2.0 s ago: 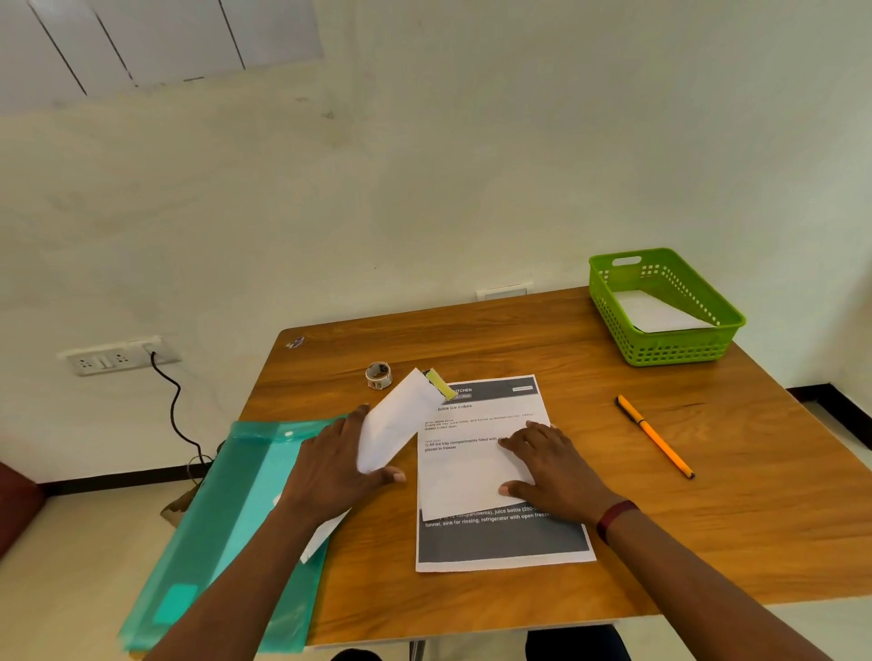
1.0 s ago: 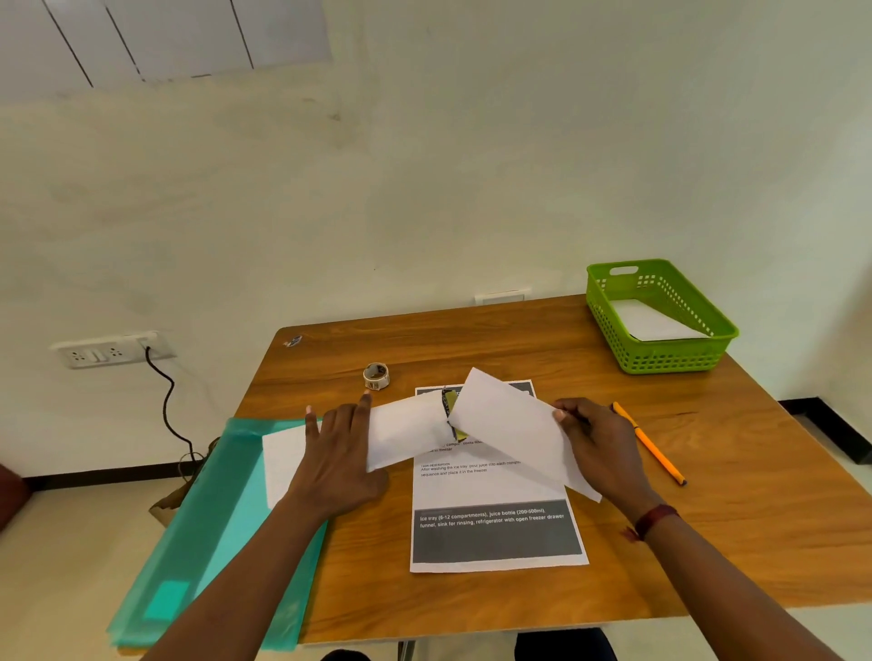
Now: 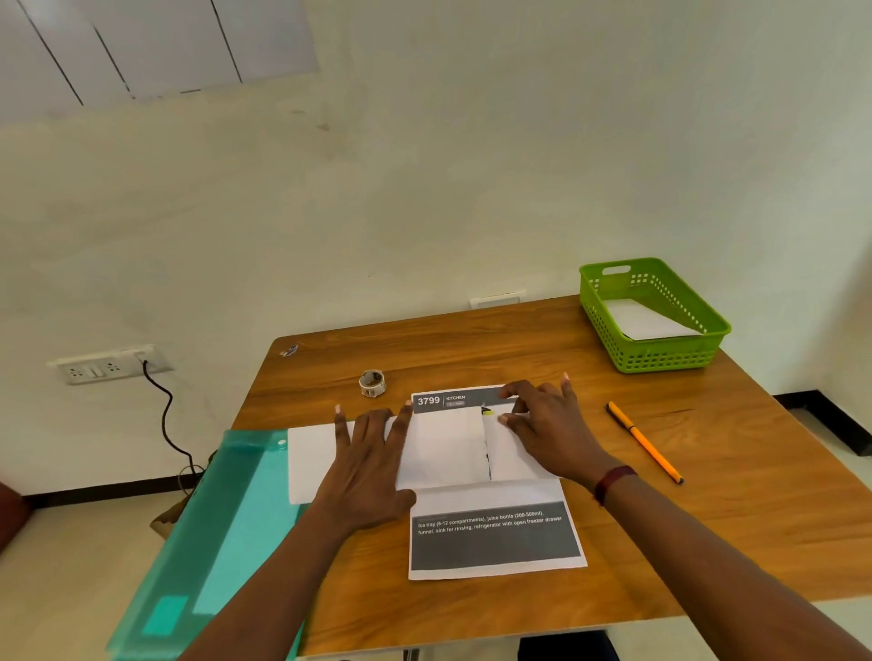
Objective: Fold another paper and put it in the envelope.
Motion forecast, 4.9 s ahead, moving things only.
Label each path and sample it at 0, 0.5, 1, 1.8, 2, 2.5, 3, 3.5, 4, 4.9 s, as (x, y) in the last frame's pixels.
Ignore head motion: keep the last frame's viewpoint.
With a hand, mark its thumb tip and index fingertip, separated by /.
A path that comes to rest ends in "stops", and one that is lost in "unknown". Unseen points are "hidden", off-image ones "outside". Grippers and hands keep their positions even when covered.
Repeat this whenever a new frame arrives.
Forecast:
white envelope: (388, 454) (389, 443) (411, 435) (458, 405) (475, 394) (481, 400) (490, 404) (491, 404) (467, 379) (482, 463)
folded white paper: (507, 443) (508, 421) (514, 409) hidden hidden hidden hidden hidden hidden hidden
left hand: (419, 497)/(405, 408) (427, 482)/(401, 396) (446, 473)/(418, 388) (503, 435)/(437, 365) (510, 395)/(441, 343) (459, 328)/(457, 315) (459, 323)/(464, 326) (441, 330)/(448, 326) (413, 371)/(420, 360) (403, 449)/(382, 434)
right hand: (504, 415)/(501, 397) (561, 407)/(573, 398) (548, 403)/(528, 406) (513, 369)/(522, 336) (511, 339)/(526, 289) (499, 332)/(496, 310) (499, 324)/(506, 317) (514, 358)/(518, 332) (530, 403)/(519, 383) (475, 489)/(475, 459)

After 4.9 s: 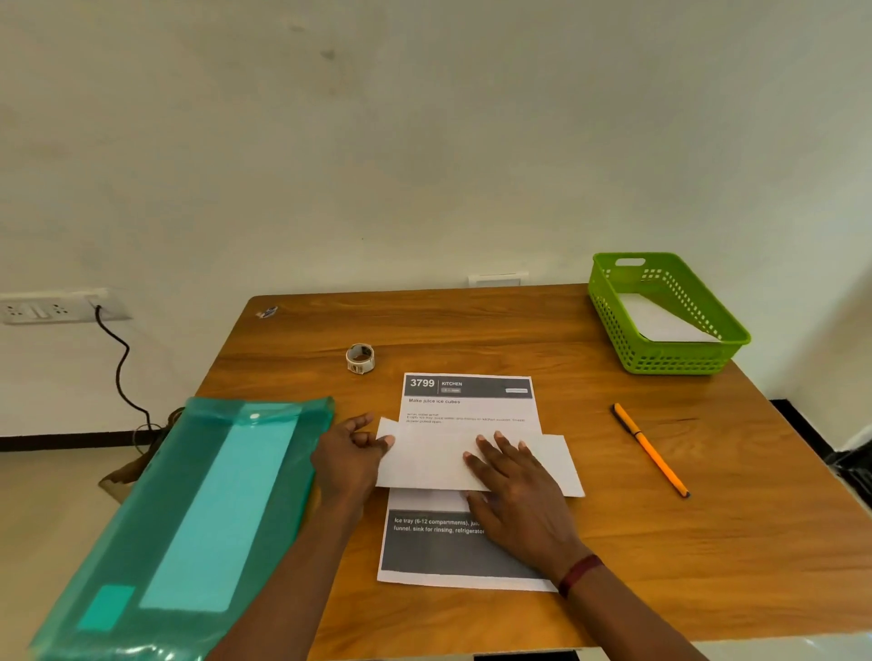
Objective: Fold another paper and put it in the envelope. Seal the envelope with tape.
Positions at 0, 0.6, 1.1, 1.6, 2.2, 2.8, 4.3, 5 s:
small tape roll: (360, 358) (360, 358) (360, 358) (360, 358) (360, 358) (362, 356) (473, 451) (472, 453)
left hand: (392, 437)/(370, 417) (445, 466)/(442, 437) (454, 467)/(444, 423) (453, 464)/(442, 421) (454, 464)/(439, 424) (358, 368)/(354, 346) (483, 465)/(475, 451) (482, 469)/(472, 451)
right hand: (470, 488)/(471, 454) (469, 464)/(471, 450) (457, 471)/(465, 446) (487, 474)/(511, 421) (494, 466)/(510, 425) (501, 470)/(510, 467) (509, 466)/(505, 444) (493, 462)/(492, 452)

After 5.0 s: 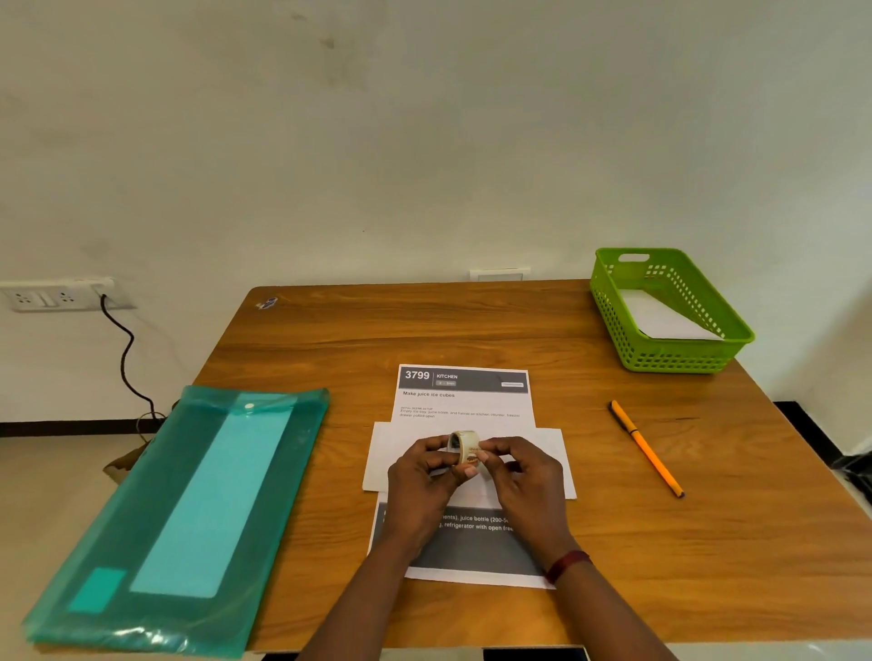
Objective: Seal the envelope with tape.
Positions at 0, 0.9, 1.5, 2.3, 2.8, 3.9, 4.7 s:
small tape roll: (463, 447) (465, 447) (467, 447) (470, 443) (467, 439) (468, 454) (375, 372)
left hand: (473, 463)/(464, 444) (472, 458)/(465, 446) (476, 464)/(467, 450) (473, 454)/(467, 452) (462, 456)/(460, 437) (460, 454)/(462, 461) (376, 379)/(371, 367)

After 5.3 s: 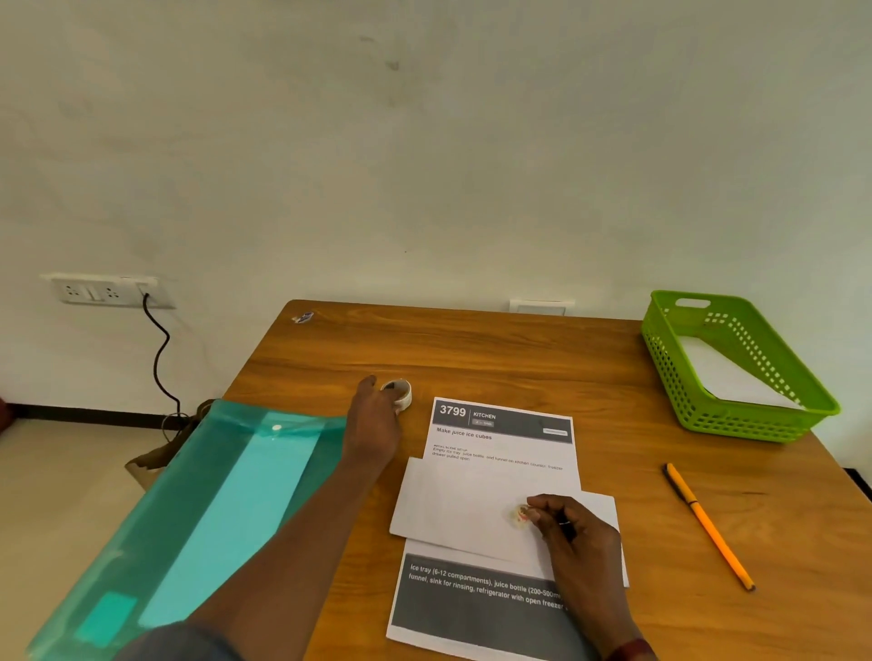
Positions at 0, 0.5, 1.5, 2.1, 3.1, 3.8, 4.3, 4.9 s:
small piece of tape: (522, 515) (522, 511) (606, 508) stops
left hand: (390, 411)/(392, 381) (460, 508)/(459, 474) (600, 556)/(593, 524) (601, 555)/(595, 510) (601, 557)/(593, 513) (602, 556)/(591, 523) (568, 520)/(576, 483) (425, 477)/(409, 445)
right hand: (530, 515)/(528, 509) (534, 507)/(532, 503) (614, 494)/(605, 494) (604, 495)/(594, 491) (615, 492)/(600, 481) (623, 536)/(610, 523) (631, 522)/(618, 498) (484, 584)/(485, 557)

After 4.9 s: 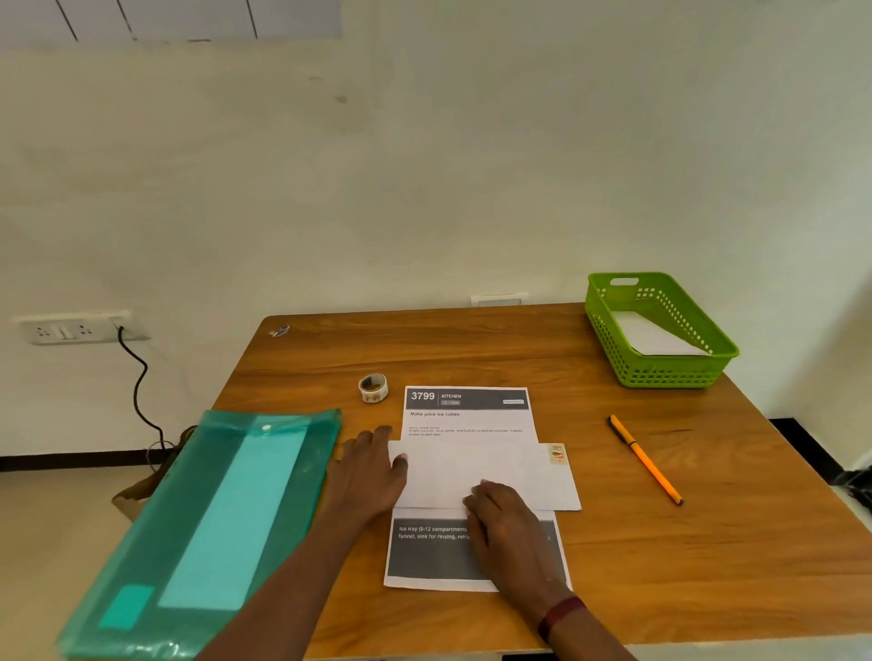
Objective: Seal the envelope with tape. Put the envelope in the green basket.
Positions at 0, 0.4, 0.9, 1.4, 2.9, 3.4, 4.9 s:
white envelope: (481, 474) (483, 472) (473, 445) (545, 417) (662, 320) (655, 328) (651, 332)
small piece of tape: (557, 454) (557, 454) (536, 422) (572, 347) hidden hidden hidden
left hand: (405, 452)/(388, 427) (411, 437)/(401, 429) (397, 418)/(390, 411) (478, 435)/(469, 427) (650, 352)/(640, 347) (641, 347)/(623, 334) (418, 463)/(407, 426)
right hand: (464, 533)/(462, 510) (454, 536)/(457, 519) (499, 489)/(492, 485) (554, 458)/(556, 448) (690, 319)/(695, 340) (686, 322)/(687, 336) (495, 468)/(498, 436)

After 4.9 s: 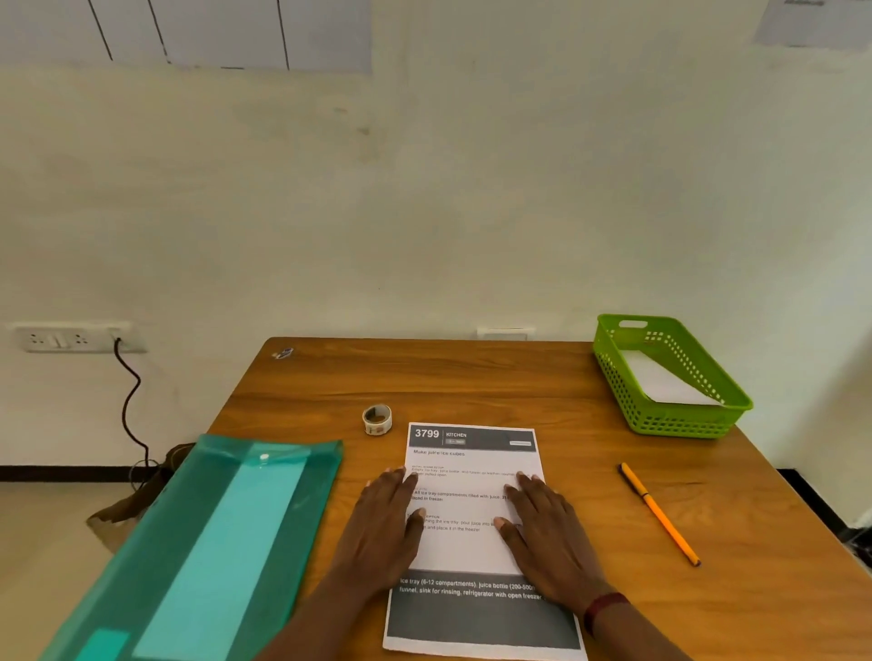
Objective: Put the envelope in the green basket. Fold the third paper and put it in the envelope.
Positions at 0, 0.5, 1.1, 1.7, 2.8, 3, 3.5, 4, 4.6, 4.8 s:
printed sheet with dark bands: (477, 525) (477, 525) (487, 526) (488, 527) (489, 538) stops
left hand: (423, 505)/(412, 463) (437, 491)/(429, 449) (435, 492)/(450, 409) (438, 486)/(451, 400) (453, 497)/(452, 459) (460, 509)/(453, 467) (464, 494)/(458, 468) (455, 498)/(432, 453) (459, 502)/(442, 444) (456, 510)/(445, 449)
right hand: (505, 516)/(506, 478) (513, 517)/(520, 489) (528, 495)/(523, 421) (525, 494)/(526, 411) (514, 502)/(519, 475) (512, 512)/(515, 474) (478, 507)/(478, 466) (519, 505)/(527, 462) (513, 509)/(522, 460) (512, 511)/(513, 455)

